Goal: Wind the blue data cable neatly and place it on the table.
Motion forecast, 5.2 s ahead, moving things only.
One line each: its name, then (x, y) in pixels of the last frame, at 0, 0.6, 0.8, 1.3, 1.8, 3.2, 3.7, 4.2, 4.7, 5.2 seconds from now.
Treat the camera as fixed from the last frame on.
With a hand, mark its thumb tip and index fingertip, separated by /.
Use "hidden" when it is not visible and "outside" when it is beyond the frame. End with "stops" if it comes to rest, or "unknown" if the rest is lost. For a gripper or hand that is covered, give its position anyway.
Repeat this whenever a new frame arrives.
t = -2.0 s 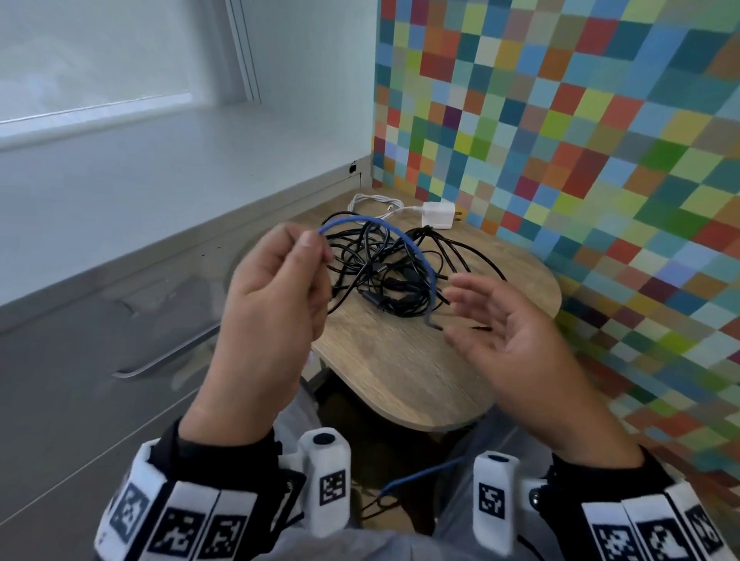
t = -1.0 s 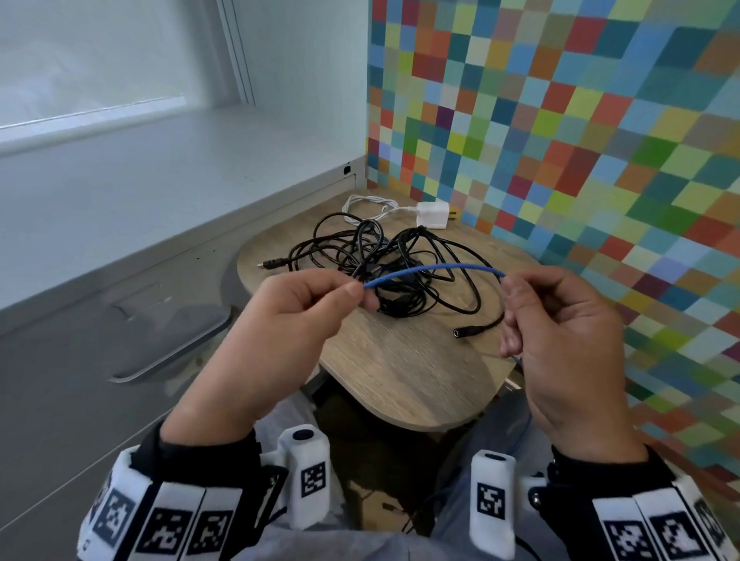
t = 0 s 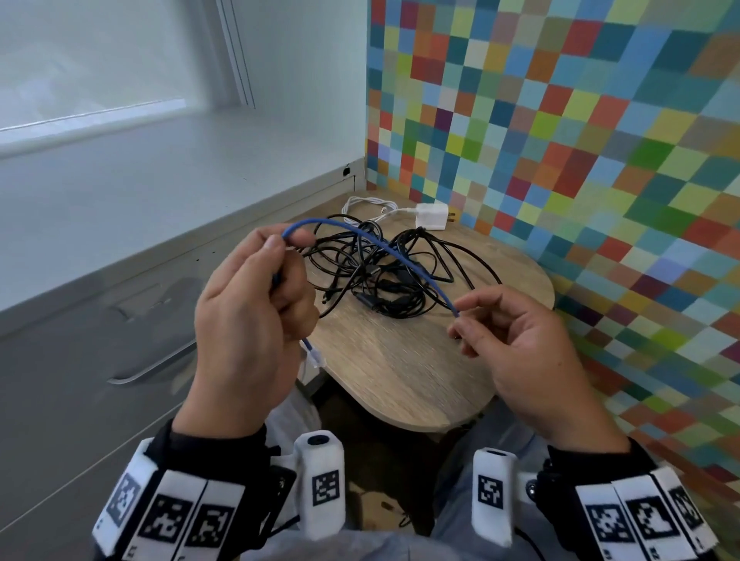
blue data cable: (370, 237) (397, 213) (391, 248) (355, 320) (393, 260) (430, 290) (405, 244) (400, 226) (376, 233) (316, 290)
left hand: (278, 246)/(313, 248) (328, 261)/(357, 244) (327, 259)/(353, 251) (336, 264)/(356, 251) (305, 245)/(351, 234) (381, 307)/(394, 310) (298, 245)/(309, 267) (308, 244)/(323, 267) (262, 227)/(282, 247) (230, 231)/(247, 246)
right hand: (459, 322)/(454, 313) (431, 337)/(407, 318) (411, 336)/(394, 316) (410, 341)/(398, 344) (449, 315)/(440, 310) (436, 325)/(419, 313) (419, 338)/(422, 287) (375, 353)/(388, 293) (371, 365)/(370, 313) (411, 353)/(400, 349)

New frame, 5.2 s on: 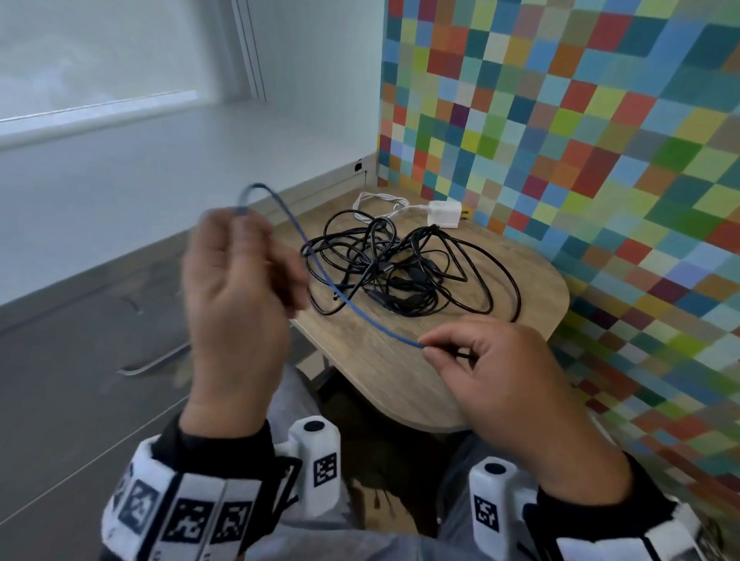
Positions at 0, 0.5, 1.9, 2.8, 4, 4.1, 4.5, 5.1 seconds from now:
blue data cable: (332, 286) (420, 316) (404, 300) (415, 323) (427, 316) (438, 343) (422, 371) (403, 321)
left hand: (247, 224)/(264, 239) (404, 314)/(403, 358) (373, 281)/(390, 307) (382, 296)/(354, 342) (427, 304)/(411, 339) (425, 319)/(413, 367) (397, 300)/(381, 342) (347, 255)/(350, 292)
right hand: (425, 352)/(415, 348) (455, 320)/(457, 314) (503, 300)/(483, 263) (514, 317)/(509, 297) (416, 371)/(423, 359) (441, 364)/(439, 326) (457, 311)/(457, 336) (435, 389)/(419, 324)

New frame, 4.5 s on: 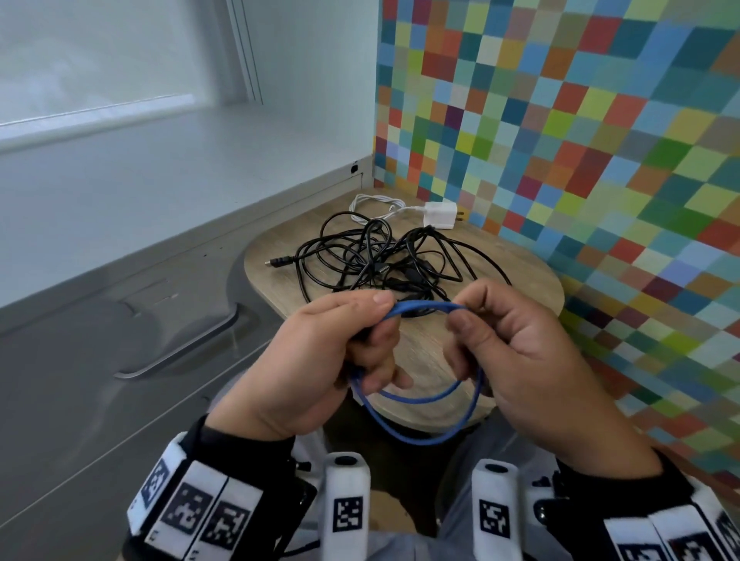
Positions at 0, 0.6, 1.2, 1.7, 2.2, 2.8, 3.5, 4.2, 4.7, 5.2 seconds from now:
blue data cable: (416, 370) (397, 321) (394, 301) (349, 272) (366, 249) (404, 263) (400, 294) (406, 345) (407, 336) (355, 274)
left hand: (391, 300)/(376, 342) (341, 256)/(344, 293) (332, 253)/(371, 285) (263, 231)/(266, 280) (367, 265)/(374, 306) (420, 296)/(403, 328) (391, 302)/(382, 342) (378, 293)/(379, 340) (376, 286)/(378, 326) (285, 236)/(299, 264)
right hand: (450, 311)/(451, 336) (429, 388)/(414, 324) (416, 351)/(437, 339) (496, 315)/(487, 303) (415, 335)/(412, 345) (399, 335)/(404, 332) (416, 337)/(412, 341) (426, 339)/(450, 257) (474, 323)/(464, 292) (478, 307)/(473, 305)

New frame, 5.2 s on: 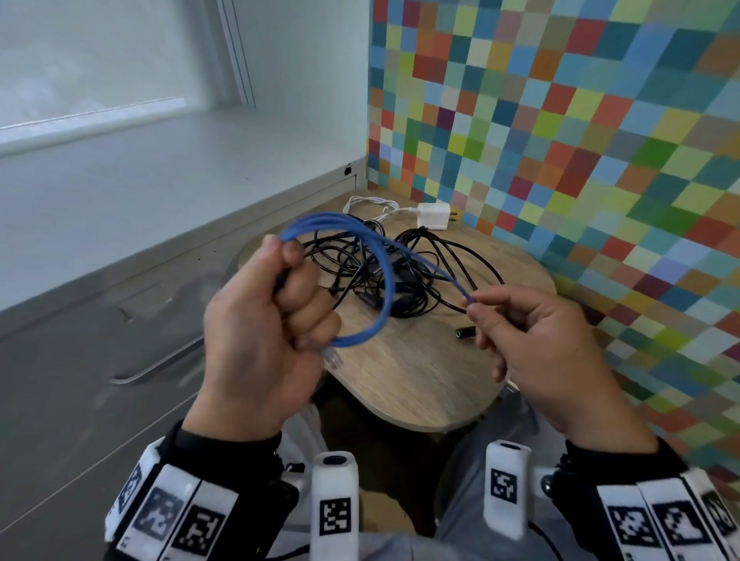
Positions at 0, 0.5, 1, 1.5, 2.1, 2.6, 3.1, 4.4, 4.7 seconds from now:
blue data cable: (347, 275) (417, 283) (433, 315) (430, 367) (403, 333) (406, 328) (381, 298) (387, 301) (393, 298)
left hand: (277, 239)/(290, 266) (411, 303)/(405, 328) (425, 312)/(416, 338) (400, 309)/(373, 356) (375, 281)/(376, 331) (370, 274)/(372, 321) (331, 252)/(337, 301) (316, 264)/(344, 305) (320, 259)/(344, 308)
right hand: (471, 306)/(465, 305) (399, 360)/(380, 356) (407, 377)/(405, 373) (491, 286)/(491, 252) (417, 327)/(403, 310) (398, 336)/(394, 293) (433, 329)/(437, 317) (426, 310)/(407, 298) (385, 353)/(395, 282)

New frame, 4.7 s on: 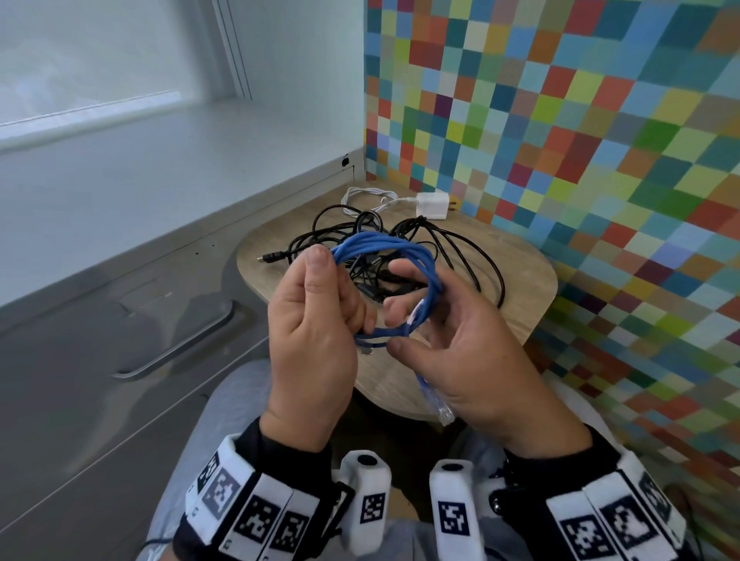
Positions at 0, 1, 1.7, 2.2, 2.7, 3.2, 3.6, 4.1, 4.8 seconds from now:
blue data cable: (390, 287) (324, 263) (390, 258) (395, 253) (396, 256) (374, 257) (409, 276) (403, 289) (376, 281)
left hand: (314, 248)/(340, 297) (281, 260)/(279, 320) (375, 280)/(399, 279) (392, 285)/(412, 285) (400, 296)/(415, 282) (389, 295)/(411, 285) (408, 302)/(405, 313) (402, 311)/(405, 316) (384, 309)/(395, 306)
right hand: (383, 343)/(391, 271) (355, 338)/(346, 300) (431, 298)/(439, 267) (458, 276)/(454, 257) (444, 283)/(439, 260) (440, 297)/(434, 267) (429, 299)/(427, 287) (412, 308)/(414, 288) (422, 300)/(430, 267)

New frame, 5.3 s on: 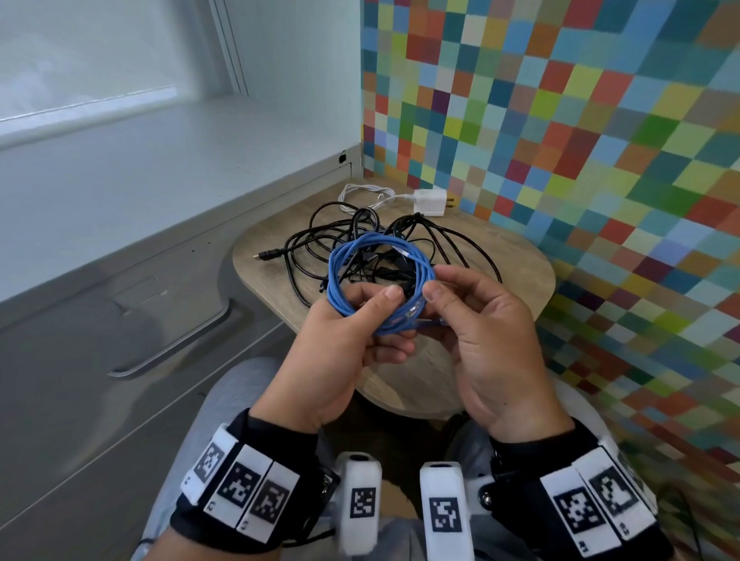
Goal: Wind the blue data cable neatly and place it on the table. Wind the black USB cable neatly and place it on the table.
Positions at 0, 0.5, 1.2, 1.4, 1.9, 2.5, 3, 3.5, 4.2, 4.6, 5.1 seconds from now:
blue data cable: (379, 281) (373, 280) (377, 279) (373, 278) (366, 239) (298, 142) (288, 192) (308, 210) (305, 207) hidden hidden
tangled black cables: (376, 251) (376, 251) (376, 251) (376, 251) (376, 251) (376, 251) (366, 275) (386, 275) (424, 275) (426, 242) (414, 231)
left hand: (396, 291)/(406, 303) (394, 301)/(402, 301) (387, 294)/(388, 290) (380, 282)/(371, 285) (345, 252)/(349, 222) (272, 152)/(286, 138) (261, 186)/(278, 184) (287, 205)/(289, 213) (421, 261)/(416, 240) (359, 191)/(361, 177) (330, 177)/(336, 162)
right hand: (433, 289)/(433, 273) (426, 307)/(420, 275) (425, 302)/(416, 279) (426, 302)/(415, 272) (413, 281)/(416, 233) (356, 187)/(348, 194) (330, 257)/(293, 236) (348, 246)/(321, 213) (450, 264)/(428, 201) (465, 168)/(452, 156) (463, 196)/(448, 183)

